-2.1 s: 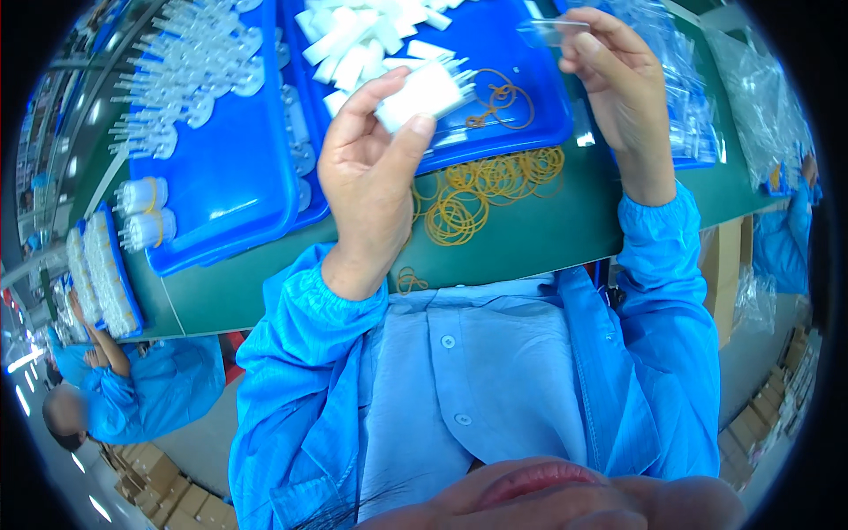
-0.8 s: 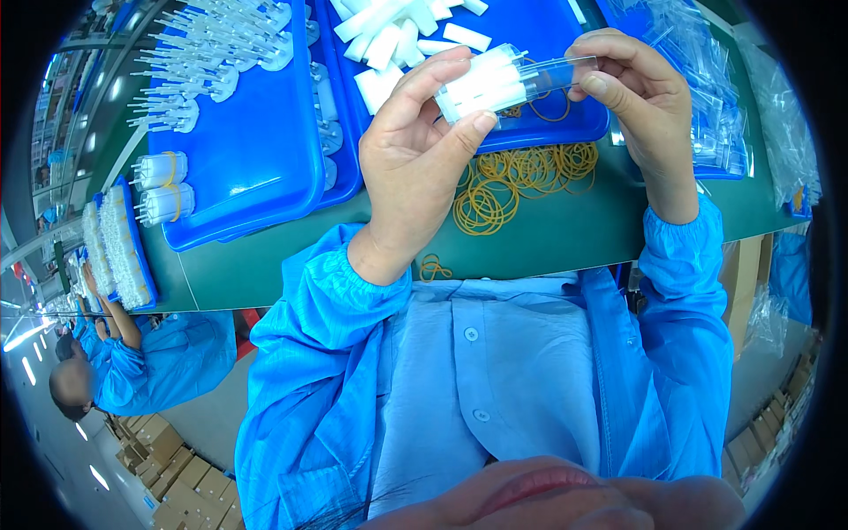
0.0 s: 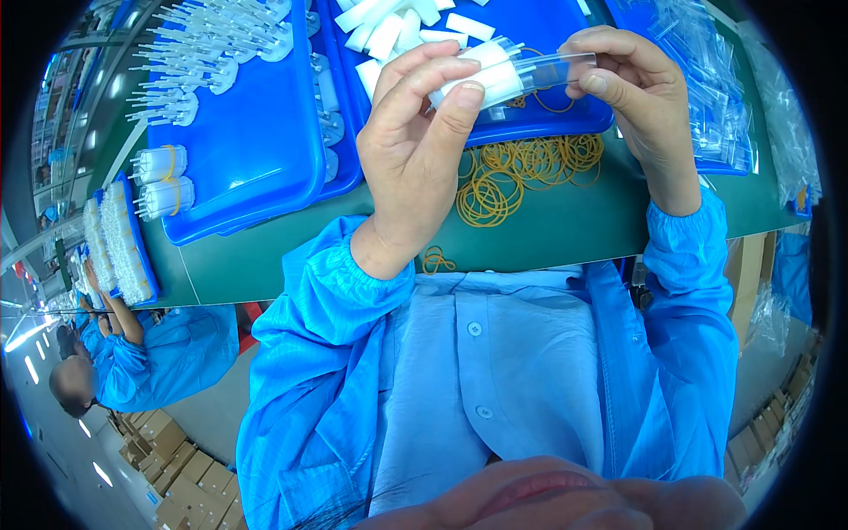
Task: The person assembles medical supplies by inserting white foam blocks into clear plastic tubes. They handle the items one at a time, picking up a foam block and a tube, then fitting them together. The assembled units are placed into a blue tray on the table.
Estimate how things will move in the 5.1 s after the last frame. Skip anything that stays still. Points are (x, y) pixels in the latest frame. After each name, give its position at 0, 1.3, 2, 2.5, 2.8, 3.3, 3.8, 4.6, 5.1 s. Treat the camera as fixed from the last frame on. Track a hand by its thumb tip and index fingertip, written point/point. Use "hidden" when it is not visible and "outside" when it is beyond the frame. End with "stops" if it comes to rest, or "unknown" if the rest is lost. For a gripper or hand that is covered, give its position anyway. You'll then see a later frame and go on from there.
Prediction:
white cylindrical foam assembly: (480, 79) (483, 84) (488, 76) (520, 80) (517, 67) (512, 87) (521, 89) (495, 90) (490, 102)
clear plastic tube: (554, 70) (541, 64) (518, 39) (544, 32) (541, 30) (533, 38) (535, 62) (505, 92) (501, 103)
left hand: (484, 103)/(474, 67) (496, 103)/(477, 75) (499, 105)/(478, 93) (525, 108)/(506, 88) (504, 95)/(502, 83) (497, 109)/(488, 83) (500, 112)/(489, 80) (465, 71)/(513, 63) (527, 123)/(501, 78)
right hand: (589, 75)/(572, 37) (579, 54)/(582, 40) (535, 101)/(548, 14) (520, 97)/outside (518, 103)/outside (524, 129)/outside (522, 124)/(536, 18) (510, 118)/(514, 40) (504, 148)/(499, 37)

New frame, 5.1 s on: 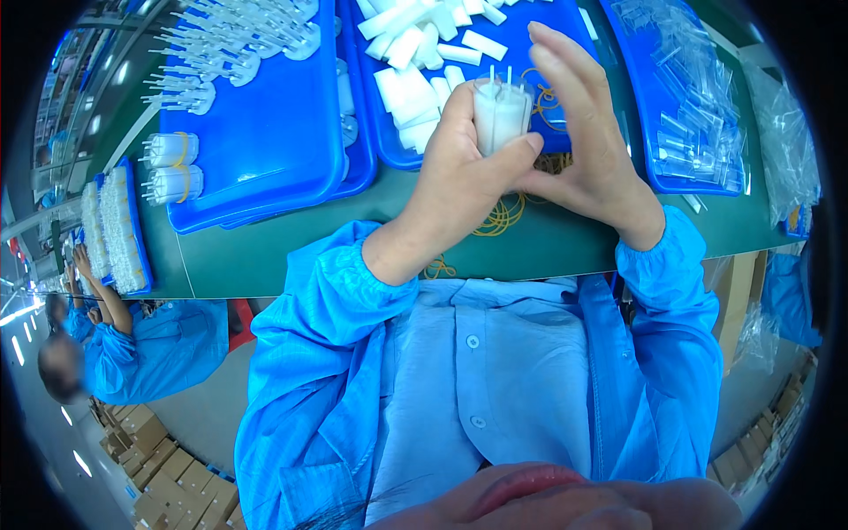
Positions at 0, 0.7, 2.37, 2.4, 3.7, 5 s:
white cylindrical foam assembly: (501, 117) (438, 95) (509, 89) (502, 90) (545, 156) (178, 166)
yellow rubber band: hidden (549, 98) hidden hidden (513, 157) hidden
left hand: (534, 138)/(511, 95) (491, 107)/(468, 84) (508, 130)/(483, 86) (510, 133)/(484, 87) (545, 174)/(521, 90) (191, 170)/(147, 165)
right hand: (511, 161)/(517, 58) (556, 117)/(562, 108) (524, 158)/(513, 148) (533, 148)/(520, 140) (520, 186)/(530, 79) (559, 93)/(544, 71)

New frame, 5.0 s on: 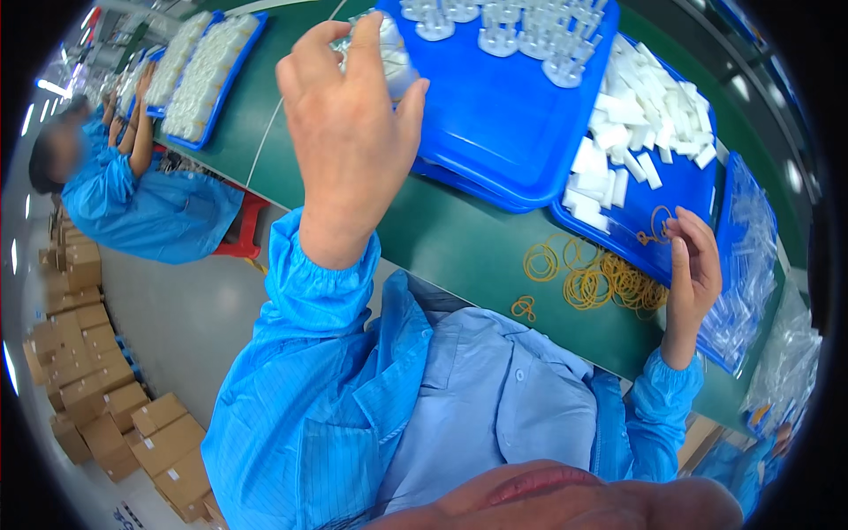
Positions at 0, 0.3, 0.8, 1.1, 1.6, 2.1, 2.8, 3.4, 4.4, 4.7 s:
white pronged plastic base: hidden hidden (641, 141) (691, 226) (660, 189) (665, 188) (668, 197) (667, 202) (642, 153) (639, 157)
white foam block: hidden hidden hidden hidden (712, 224) (711, 224) (699, 225) (673, 222) (654, 158) (656, 160)
left hand: (415, 75)/(393, 31) (553, 66)/(543, 39) (646, 99)/(658, 86) (680, 243)/(692, 197) (651, 206)/(655, 164) (651, 210)/(657, 160) (654, 220)/(659, 171) (656, 224)/(665, 177) (644, 162)/(631, 130) (643, 163)/(629, 133)
right hand: (680, 239)/(680, 219) (683, 243)/(684, 231) (626, 207)/(628, 193) (684, 213)/(695, 197) (714, 238)/(718, 215) (725, 235)/(734, 213) (714, 238)/(720, 214) (686, 241)/(689, 221) (683, 206)/(687, 199) (649, 170)/(656, 162)

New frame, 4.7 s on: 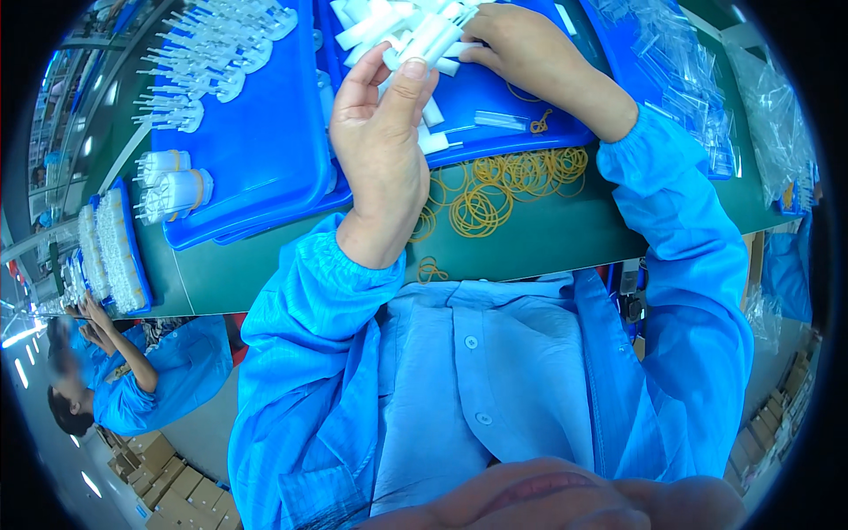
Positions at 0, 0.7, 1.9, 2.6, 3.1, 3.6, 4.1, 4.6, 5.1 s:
white pronged plastic base: (413, 56) (426, 59) (480, 80) (442, 67) (435, 61) (475, 80) (471, 77) (462, 73) (466, 72)
white foam block: (435, 41) (455, 55) (513, 91) (472, 67) (462, 59) (502, 85) (497, 83) (489, 77) (494, 77)
white foam block: hidden (500, 44) (518, 71) (466, 60) (457, 51) (497, 77) hidden hidden hidden
white foam block: hidden hidden hidden hidden (533, 3) (559, 40) (551, 50) (545, 52) (543, 48)
left hand: (411, 60)/(393, 42) (446, 80)/(404, 42) (481, 110)/(461, 60) (471, 95)/(414, 53) (461, 88)/(414, 54) (481, 106)/(454, 62) (482, 101)/(452, 59) stops
right hand: (468, 48)/(470, 35) (514, 49)/(513, 31) (556, 69)/(532, 51) (487, 9)/(496, 4) (549, 25)/(539, 11) (586, 36)/(577, 9) (578, 45)/(564, 17) (570, 47)/(558, 23) (566, 50)/(553, 22)

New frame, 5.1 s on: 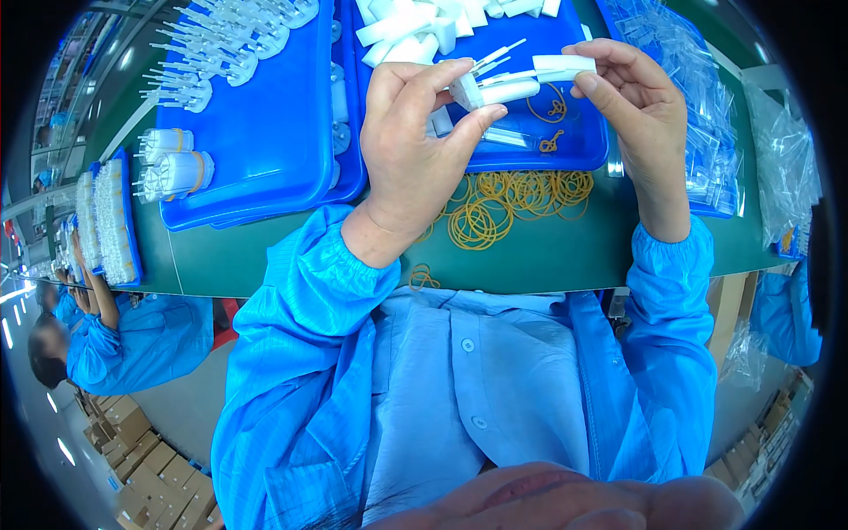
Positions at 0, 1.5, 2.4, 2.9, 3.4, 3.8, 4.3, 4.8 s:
white pronged plastic base: (482, 83) (483, 85) (496, 95) (464, 80) (451, 66) (481, 85) (475, 81) (489, 90)
white foam block: (510, 91) (511, 93) (524, 108) hidden hidden hidden hidden hidden
white foam block: (564, 68) (562, 74) (528, 91) (493, 72) (465, 44) (498, 66) (489, 60) (502, 62)
white foam block: (551, 7) (551, 7) (551, 7) (551, 7) (531, 11) (574, 75) (573, 73) (589, 70)
left hand: (493, 112)/(471, 63) (494, 116)/(471, 64) (499, 122)/(482, 75) (482, 102)/(453, 56) (470, 89)/(442, 46) (494, 117)/(468, 66) (489, 113)/(460, 64) (499, 123)/(478, 71)
right hand: (588, 73)/(578, 43) (585, 77)/(576, 49) (568, 96)/(556, 75) (591, 32)/(586, 16) (546, 23)/(536, 3) (580, 85)/(561, 58) (610, 78)/(593, 58) (607, 73)/(610, 54)

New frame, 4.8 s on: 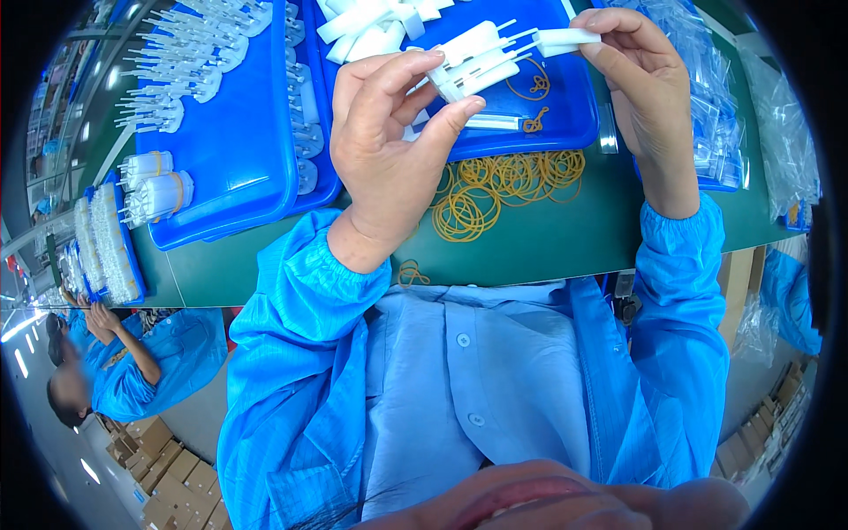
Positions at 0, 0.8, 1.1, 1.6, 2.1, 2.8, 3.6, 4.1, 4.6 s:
white pronged plastic base: (458, 73) (458, 72) (462, 74) (466, 76) (445, 69) (424, 57) (451, 61) (458, 59) (468, 82)
white foam block: (469, 41) (463, 40) (474, 47) (475, 44) (463, 42) (433, 32) hidden hidden hidden
white foam block: (567, 40) (546, 50) (547, 51) (529, 60) (482, 65) (460, 52) (476, 57) (485, 57) (501, 88)
white foam block: hidden hidden hidden hidden hidden (517, 20) (567, 44) (585, 34) (561, 45)
left hand: (474, 106)/(442, 54) (466, 98)/(437, 45) (469, 102)/(442, 48) (473, 105)/(448, 51) (475, 106)/(432, 48) (451, 78)/(403, 37) (467, 84)/(430, 44) (476, 86)/(432, 40) (475, 111)/(444, 60)
right hand: (590, 41)/(591, 21) (582, 47)/(575, 25) (578, 48)/(574, 26) (579, 60)/(559, 34) (572, 43)/(559, 9) (526, 16)/(517, 1) (589, 48)/(579, 30) (608, 36)/(602, 10) (591, 47)/(589, 19)

